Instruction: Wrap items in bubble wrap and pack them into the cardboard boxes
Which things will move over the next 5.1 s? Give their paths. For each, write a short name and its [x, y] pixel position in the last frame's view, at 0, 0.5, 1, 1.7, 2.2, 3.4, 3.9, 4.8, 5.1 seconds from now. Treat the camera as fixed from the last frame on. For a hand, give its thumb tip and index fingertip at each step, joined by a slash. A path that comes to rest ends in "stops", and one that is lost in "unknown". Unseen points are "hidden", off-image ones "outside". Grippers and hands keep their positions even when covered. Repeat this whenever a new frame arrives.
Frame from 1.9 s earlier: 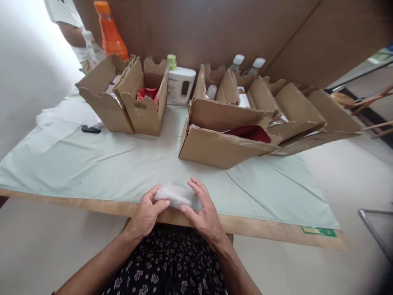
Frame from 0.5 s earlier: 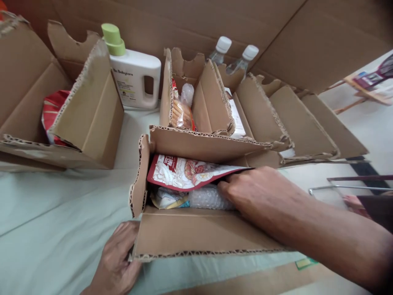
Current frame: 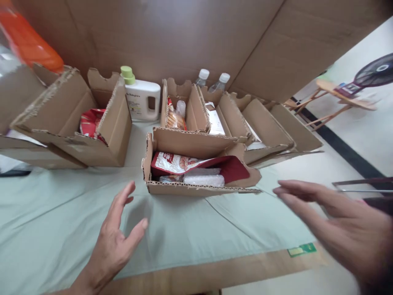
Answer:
small bubble wrap roll: [204, 180] [221, 236] [227, 266] [140, 174] [148, 152] [151, 111] stops
cardboard box with maroon and white pouch: [200, 166] [218, 228] [227, 268] [105, 206] [123, 171] [135, 117] stops
cardboard box with red snack bags: [89, 123] [89, 123] [89, 123] [89, 123] [89, 123] [78, 132] [135, 263] [182, 187] [182, 187]
left hand: [145, 214]/[134, 186] [165, 261]/[153, 215] [161, 287]/[140, 222] outside/[104, 262] [145, 248]/[124, 219] [97, 254]/[98, 237] [68, 288]/[58, 247] [100, 249]/[113, 232] [22, 186]/[28, 172]
right hand: [268, 198]/[267, 180] [234, 253]/[229, 238] [239, 281]/[237, 254] [153, 171]/[154, 146] [165, 165]/[160, 153] [87, 155]/[84, 153] [215, 272]/[217, 230] [196, 213]/[202, 196] [198, 209]/[203, 195]

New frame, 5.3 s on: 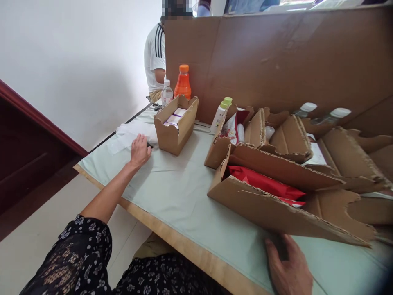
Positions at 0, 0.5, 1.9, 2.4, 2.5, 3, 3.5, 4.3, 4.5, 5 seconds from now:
long bubble wrap strip: [142, 136] [172, 205] [233, 247] [230, 241] [231, 241] [232, 241] [213, 242] [196, 203] [193, 197] [192, 201]
left hand: [149, 148]/[150, 138] [185, 210]/[187, 202] [192, 213]/[184, 190] [200, 227]/[203, 205] [206, 239]/[211, 219] [192, 222]/[191, 203] [176, 190]/[176, 183] [178, 242]/[184, 211] [181, 217]/[180, 200] [184, 233]/[187, 217]
right hand: [267, 239]/[274, 231] [267, 263]/[275, 246] [305, 289]/[304, 279] [248, 261]/[253, 238] [221, 246]/[219, 224] outside/[324, 289] outside/[255, 280] [205, 243]/[193, 233] [206, 233]/[201, 219] [201, 232]/[193, 226]

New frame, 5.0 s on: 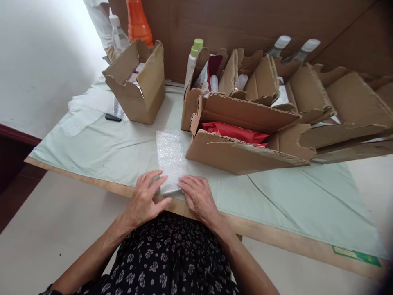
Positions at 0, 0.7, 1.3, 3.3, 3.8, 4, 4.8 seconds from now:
cardboard box with red snack bags: [243, 137] [243, 137] [243, 137] [245, 143] [239, 139] [241, 137] [235, 143]
long bubble wrap strip: [172, 164] [171, 173] [170, 183] [219, 143] [210, 141] [208, 143] [207, 136]
left hand: [167, 192]/[168, 179] [164, 193]/[166, 183] [162, 188]/[165, 177] [202, 152]/[212, 149] [203, 148]/[212, 145] [204, 147]/[213, 144] [215, 161]/[201, 134]
right hand: [183, 188]/[175, 185] [179, 192]/[174, 186] [180, 188]/[174, 180] [200, 127]/[216, 128] [212, 132]/[207, 132] [204, 132]/[202, 133] [260, 171]/[263, 161]

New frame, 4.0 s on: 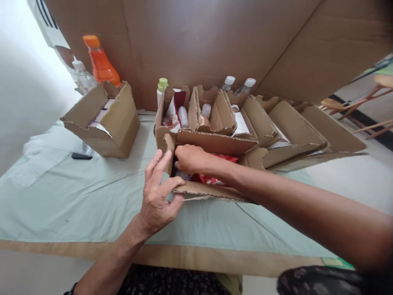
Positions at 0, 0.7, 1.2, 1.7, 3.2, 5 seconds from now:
cardboard box with red snack bags: [211, 168] [211, 171] [236, 180] [228, 203] [138, 125] [136, 126]
long bubble wrap strip: [183, 175] [180, 170] [188, 180] [183, 203] hidden hidden
cardboard box with white and purple packs: [104, 120] [104, 120] [104, 120] [104, 120] [104, 120] [211, 169]
left hand: [176, 186]/[185, 184] [191, 197]/[175, 165] [219, 213]/[198, 176] unknown
right hand: [177, 164]/[177, 163] [235, 202]/[236, 185] [274, 232]/[276, 210] [249, 240]/[249, 217] [157, 175]/[155, 166] unknown

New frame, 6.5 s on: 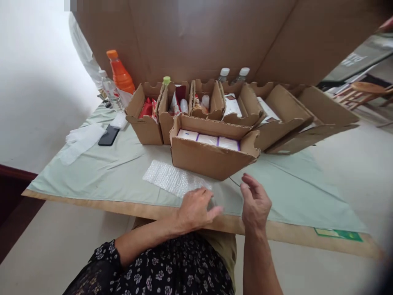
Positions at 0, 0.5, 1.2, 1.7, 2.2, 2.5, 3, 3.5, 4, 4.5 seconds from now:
short bubble wrap sheet: [175, 180] [180, 184] [180, 184] [180, 184] [178, 184] [179, 188] [191, 190] [196, 192] [193, 193] [193, 199]
left hand: [212, 202]/[211, 200] [184, 168]/[175, 148] [178, 167]/[173, 149] [174, 178]/[176, 164] [168, 182]/[169, 172] [154, 174]/[153, 173] [163, 183]/[163, 169] [175, 195]/[180, 185] [165, 182]/[165, 178] [160, 202]/[169, 203]
right hand: [242, 182]/[243, 176] [231, 163]/[232, 153] [226, 169]/[234, 156] [202, 185]/[201, 172] [224, 195]/[224, 187] [207, 190]/[206, 190] [217, 190]/[221, 177] [219, 197]/[219, 185] [221, 187]/[221, 185] [226, 205]/[217, 205]

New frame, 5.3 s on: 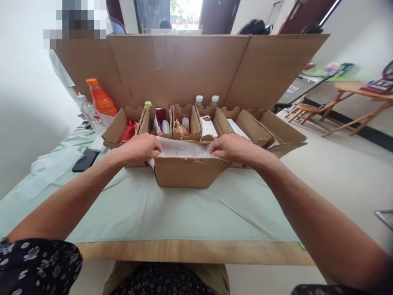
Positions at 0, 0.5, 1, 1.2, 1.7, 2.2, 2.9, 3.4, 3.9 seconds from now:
cardboard box with white and purple packs: [186, 166] [186, 166] [186, 166] [186, 166] [191, 162] [197, 168] [190, 173] [203, 180] [100, 193]
short bubble wrap sheet: [184, 149] [188, 152] [194, 153] [193, 154] [192, 154] [196, 163] [191, 169] [202, 176] [97, 187]
left hand: [154, 153]/[156, 159] [161, 142]/[164, 143] [175, 149]/[176, 152] [147, 155]/[143, 148] [171, 168]/[160, 158] [183, 183]/[167, 173] [177, 195]/[162, 179] [185, 202]/[167, 181] [83, 219]/[70, 207]

